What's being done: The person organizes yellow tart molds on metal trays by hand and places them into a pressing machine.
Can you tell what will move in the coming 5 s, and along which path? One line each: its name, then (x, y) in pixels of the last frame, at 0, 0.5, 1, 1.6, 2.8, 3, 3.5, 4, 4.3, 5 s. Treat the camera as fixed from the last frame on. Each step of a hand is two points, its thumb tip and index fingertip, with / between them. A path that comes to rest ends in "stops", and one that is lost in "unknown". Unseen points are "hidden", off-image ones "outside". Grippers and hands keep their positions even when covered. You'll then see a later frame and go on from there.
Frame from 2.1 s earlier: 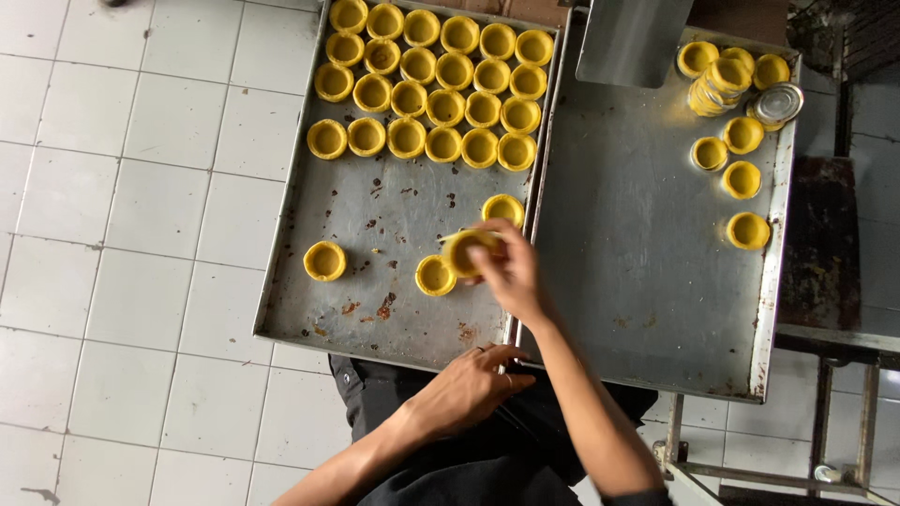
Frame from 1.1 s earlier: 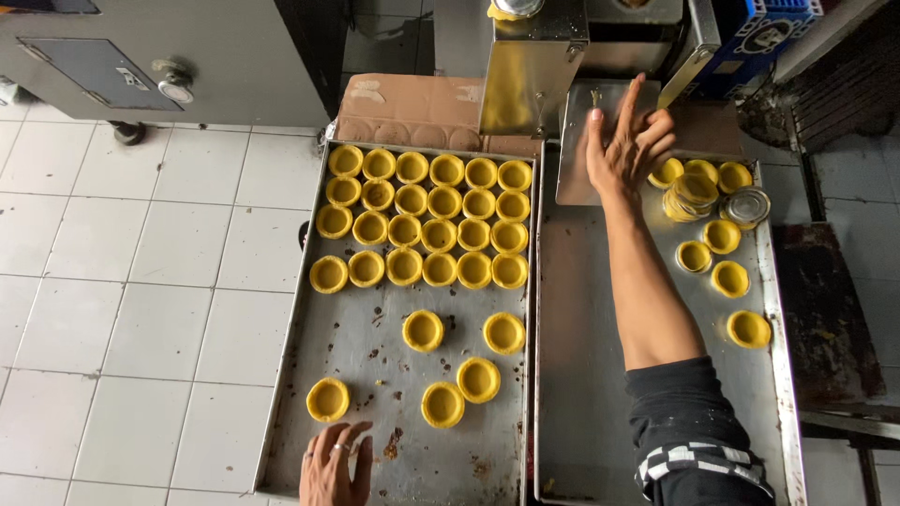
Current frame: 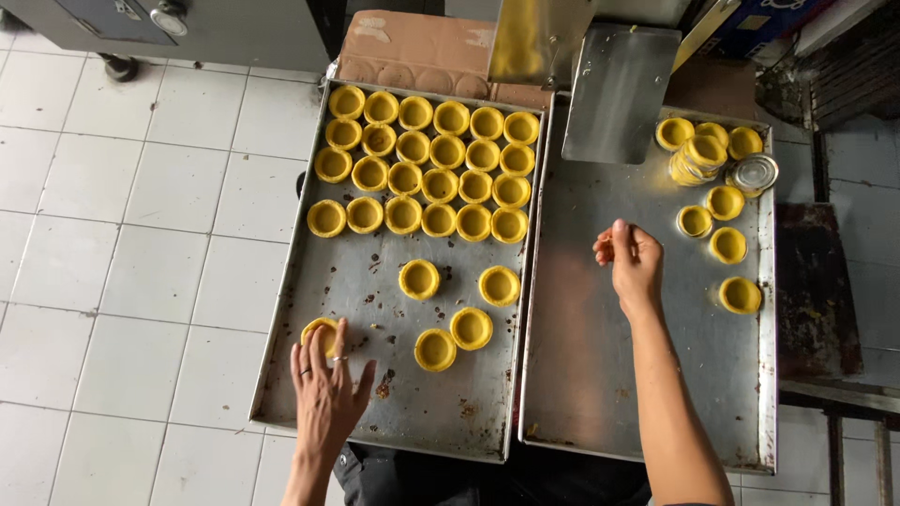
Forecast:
yellow tart mold: (322, 337) (367, 273) (366, 278) (368, 276) (368, 276) (368, 276) (368, 276) (368, 276) (377, 271) (390, 262)
yellow tart mold: (418, 278) (418, 278) (418, 278) (418, 278) (418, 278) (418, 278) (418, 278) (418, 278) (421, 280) (428, 258)
yellow tart mold: (471, 327) (471, 327) (471, 327) (471, 327) (471, 327) (471, 327) (471, 327) (471, 327) (473, 330) (464, 262)
yellow tart mold: (498, 285) (498, 285) (498, 285) (498, 285) (498, 285) (498, 285) (498, 285) (498, 285) (502, 288) (501, 262)
left hand: (374, 363)/(343, 321) (420, 324)/(408, 274) (414, 322)/(408, 278) (363, 269)/(347, 233) (381, 217)/(356, 179) (382, 214)/(361, 195) (368, 185)/(350, 150) (371, 265)/(365, 237) (428, 326)/(419, 289) (437, 304)/(428, 268)
right hand: (620, 222)/(603, 241) (597, 78)/(640, 41) (609, 261)/(617, 252) (665, 387)/(664, 384) (485, 323)/(485, 324) (479, 316)/(480, 304) (478, 314)/(480, 304) (470, 318)/(473, 301) (471, 343)/(478, 321) (448, 298)/(472, 261)

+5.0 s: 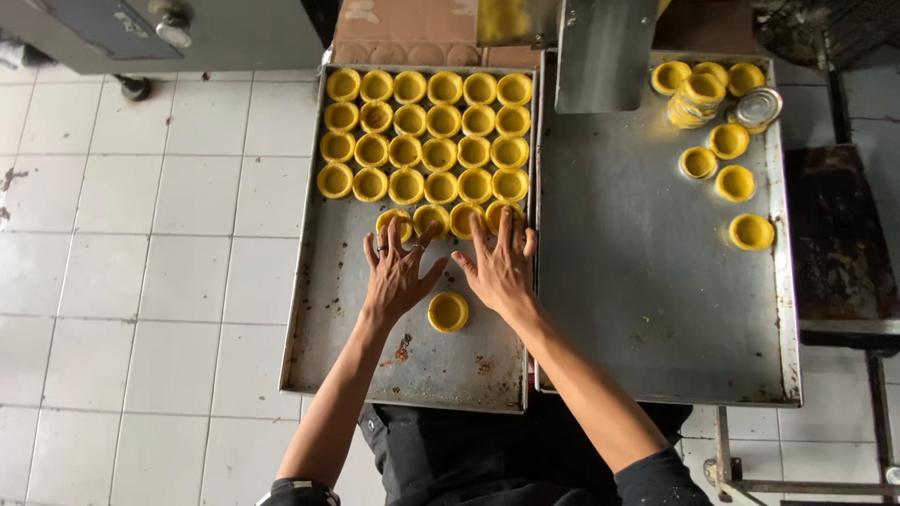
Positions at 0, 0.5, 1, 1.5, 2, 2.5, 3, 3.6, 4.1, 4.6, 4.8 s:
yellow tart mold: (449, 312) (451, 314) (364, 228) (357, 218) stops
left hand: (444, 263)/(433, 229) (456, 328)/(460, 310) (401, 264)/(378, 230) (458, 303)/(451, 271) (531, 323)/(543, 293) (531, 321)/(541, 292) (531, 320)/(542, 292) (530, 320)/(541, 291) stops
right hand: (454, 255)/(474, 218) (568, 295)/(580, 272) (574, 300)/(588, 277) (569, 301)/(586, 276) stops

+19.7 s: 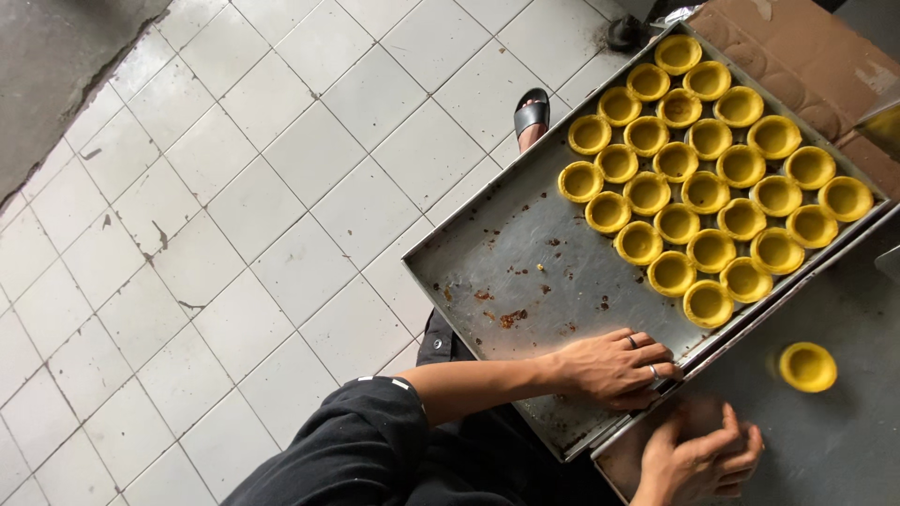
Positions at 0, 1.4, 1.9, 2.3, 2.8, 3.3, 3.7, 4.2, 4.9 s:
yellow tart mold: (807, 367) (514, 352) (491, 319) (530, 221) (559, 177) (553, 171) stops
yellow tart mold: hidden (868, 438) (769, 408) (508, 325) stops
yellow tart mold: hidden hidden hidden outside outside (775, 361) (523, 353) stops
yellow tart mold: hidden hidden hidden hidden hidden outside outside outside (785, 409)
left hand: (655, 398)/(676, 375) (524, 402)/(537, 389) (470, 384)/(498, 352) (518, 282)/(542, 236) (568, 236)/(582, 196) (580, 265)/(594, 222) (647, 311)/(663, 269) (662, 331)/(680, 290) (659, 324)/(663, 291)
right hand: (686, 408)/(726, 410) (775, 406)/(834, 434) (742, 406)/(779, 408) (556, 243)/(571, 211) (790, 291)/(802, 299) (781, 369)/(799, 371) (639, 306)/(672, 286) (711, 308)/(739, 301) (773, 387)/(809, 400)

